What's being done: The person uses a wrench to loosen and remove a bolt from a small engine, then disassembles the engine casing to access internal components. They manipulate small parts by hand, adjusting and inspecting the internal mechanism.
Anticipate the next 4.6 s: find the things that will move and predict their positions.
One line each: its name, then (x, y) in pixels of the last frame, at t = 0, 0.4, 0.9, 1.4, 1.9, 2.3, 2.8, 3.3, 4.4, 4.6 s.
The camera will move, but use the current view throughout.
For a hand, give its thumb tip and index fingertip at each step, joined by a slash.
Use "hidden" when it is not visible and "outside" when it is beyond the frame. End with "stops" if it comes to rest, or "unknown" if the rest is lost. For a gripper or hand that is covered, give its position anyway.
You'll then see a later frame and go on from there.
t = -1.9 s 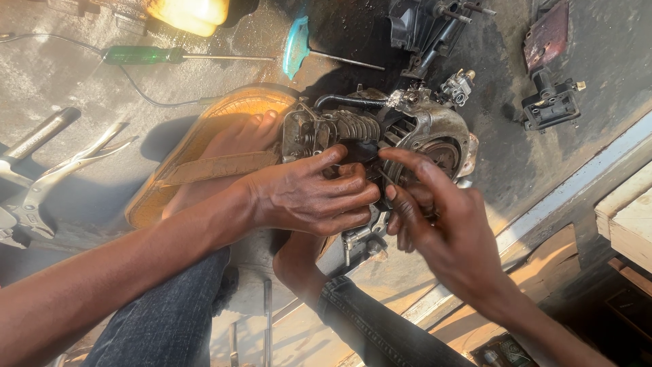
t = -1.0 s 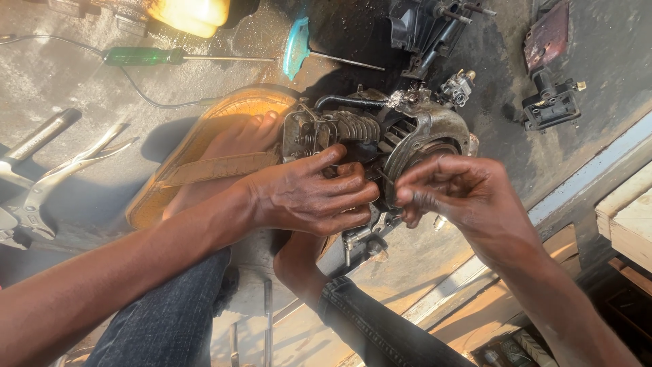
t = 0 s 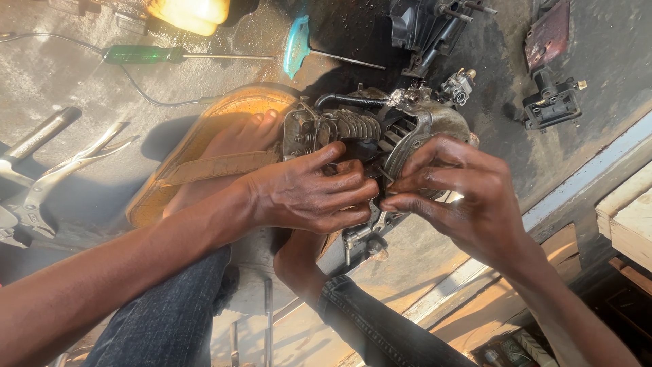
small metal engine: (385, 154) (386, 153) (386, 152) (386, 152) (385, 152) (386, 152) (385, 152) (376, 151) (352, 118) (358, 124)
left hand: (346, 206)/(355, 202) (345, 208)/(356, 203) (345, 207)/(356, 202) (342, 209)/(356, 203) (344, 204)/(355, 202) (342, 208)/(357, 204) (345, 205)/(358, 202) (337, 204)/(357, 202) (315, 167)/(337, 159) (322, 178)/(345, 173)
right hand: (393, 202)/(395, 189) (412, 184)/(405, 169) (412, 210)/(396, 178) (400, 203)/(388, 187) (402, 186)/(399, 166) (410, 194)/(409, 184) (395, 207)/(388, 187) (396, 213)/(393, 190) (352, 145)/(349, 135) (352, 150)/(349, 139)

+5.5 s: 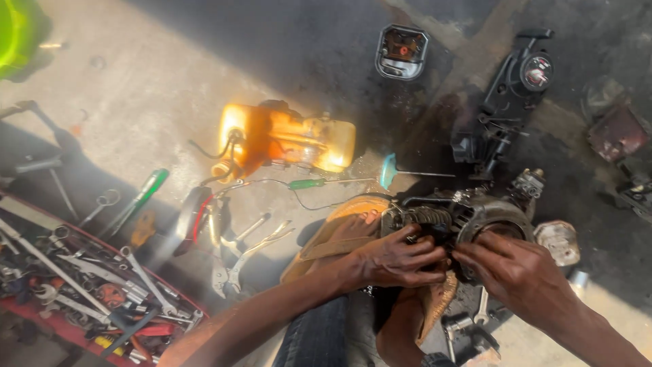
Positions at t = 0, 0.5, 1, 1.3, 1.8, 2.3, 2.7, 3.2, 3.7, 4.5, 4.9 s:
small L-shaped hex key: hidden (459, 255) (458, 255) (461, 256) (467, 260) (466, 262) (467, 261) (460, 251) (460, 251) (453, 261) (444, 264)
left hand: (422, 277)/(439, 275) (420, 281)/(439, 281) (420, 284)/(441, 284) (427, 284)/(444, 282) (431, 286)/(444, 283) (431, 284)/(443, 282) (430, 283)/(443, 281) (428, 274)/(436, 270) (412, 269)/(441, 255) (420, 260)/(432, 242) (417, 261)/(434, 242)
right hand: (473, 271)/(462, 247) (477, 276)/(471, 266) (471, 276)/(463, 266) (478, 279)/(464, 267) (477, 259)/(468, 231) (501, 281)/(483, 259) (499, 271)/(488, 263) (473, 267)/(479, 264) (471, 269)/(472, 256) (460, 271)/(462, 268) (449, 271)/(451, 265)

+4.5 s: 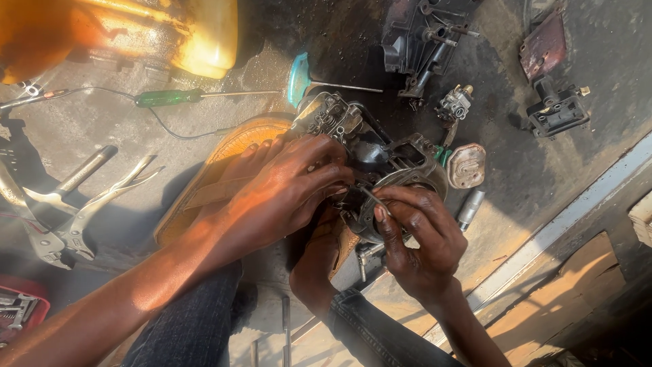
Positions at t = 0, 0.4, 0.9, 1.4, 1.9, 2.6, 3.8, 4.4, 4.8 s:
small L-shaped hex key: (373, 198) (362, 202) (357, 197) (359, 197) (350, 197) (356, 193) (348, 203) (376, 206) (371, 207)
left hand: (333, 198)/(348, 175) (329, 201)/(351, 175) (327, 203)/(349, 176) (330, 201)/(352, 175) (328, 201)/(353, 175) (325, 200)/(351, 178) (324, 205)/(357, 191) (352, 205)/(360, 194) (335, 216)/(362, 192)
right hand: (380, 210)/(383, 206) (366, 210)/(370, 204) (379, 224)/(367, 203) (368, 219)/(355, 191) (356, 238)/(348, 213) (369, 200)/(369, 186) (360, 213)/(366, 203) (396, 190)/(389, 196) (381, 230)/(371, 209)

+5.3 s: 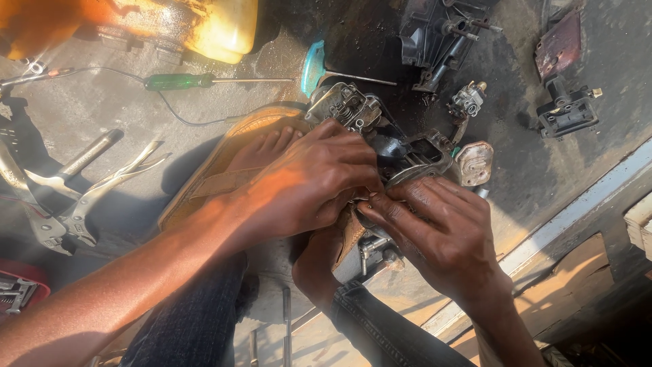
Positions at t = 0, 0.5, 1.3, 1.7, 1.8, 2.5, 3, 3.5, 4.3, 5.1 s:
small L-shaped hex key: (360, 200) (373, 185) (371, 191) (373, 192) (373, 191) (372, 189) (371, 190) (371, 192) (373, 194) (368, 191)
left hand: (341, 196)/(374, 182) (352, 193)/(366, 168) (338, 182)/(342, 166) (333, 182)/(337, 166) (335, 181)/(339, 166) (337, 189)/(343, 168) (356, 152)/(358, 124) (366, 141)/(357, 130) (352, 139)/(361, 131) (343, 134)/(345, 132)
right hand: (374, 222)/(372, 201) (385, 192)/(389, 180) (382, 212)/(384, 201) (386, 213)/(385, 195) (385, 213)/(385, 199) (381, 210)/(381, 201) (378, 207)/(382, 200) (376, 210)/(377, 197) (370, 200)/(375, 188) (375, 217)/(378, 201)

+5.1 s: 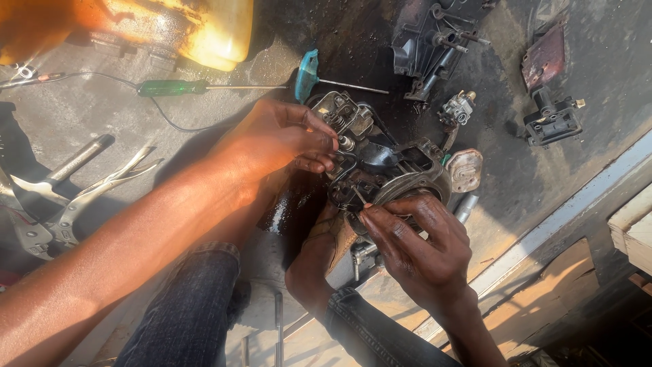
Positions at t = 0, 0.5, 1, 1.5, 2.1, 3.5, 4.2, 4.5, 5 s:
left hand: (336, 141)/(338, 140) (336, 147)/(332, 142) (331, 147)/(322, 138) (334, 157)/(323, 146) (337, 160)/(324, 147) (337, 168)/(315, 151) (333, 173)/(320, 168) (314, 181)/(336, 166) (310, 198)/(339, 164)
right hand: (367, 224)/(370, 208) (369, 225)/(368, 210) (373, 229)/(368, 209) (374, 226)/(367, 206) (368, 173)/(358, 150) (366, 181)/(358, 183) (369, 178)/(359, 181) (371, 177)/(359, 176) (369, 176)/(358, 175)

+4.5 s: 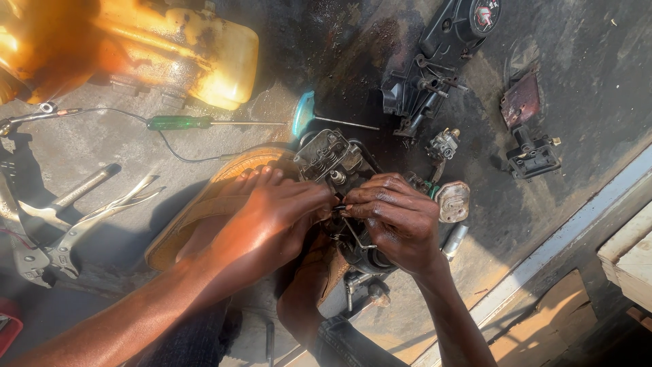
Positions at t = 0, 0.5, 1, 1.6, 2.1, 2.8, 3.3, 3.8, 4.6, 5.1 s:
small L-shaped hex key: (358, 239) (358, 239) (358, 239) (358, 239) (352, 230) (352, 243) (346, 239) (355, 228) (351, 241) (336, 232)
left hand: (308, 212)/(329, 199) (304, 229)/(332, 197) (316, 227)/(338, 217) (315, 230)/(346, 189) (320, 199)/(332, 175) (310, 204)/(313, 178) (313, 202)/(312, 181) (333, 229)/(339, 198) (316, 229)/(346, 210) (327, 242)/(342, 216)
right hand: (362, 210)/(350, 209) (360, 208)/(350, 207) (361, 209)/(348, 202) (360, 209)/(350, 203) (369, 269)/(360, 241) (365, 254)/(355, 230) (349, 255)/(347, 229) (373, 247)/(369, 230) (349, 268)/(348, 261) (343, 236)/(345, 221)

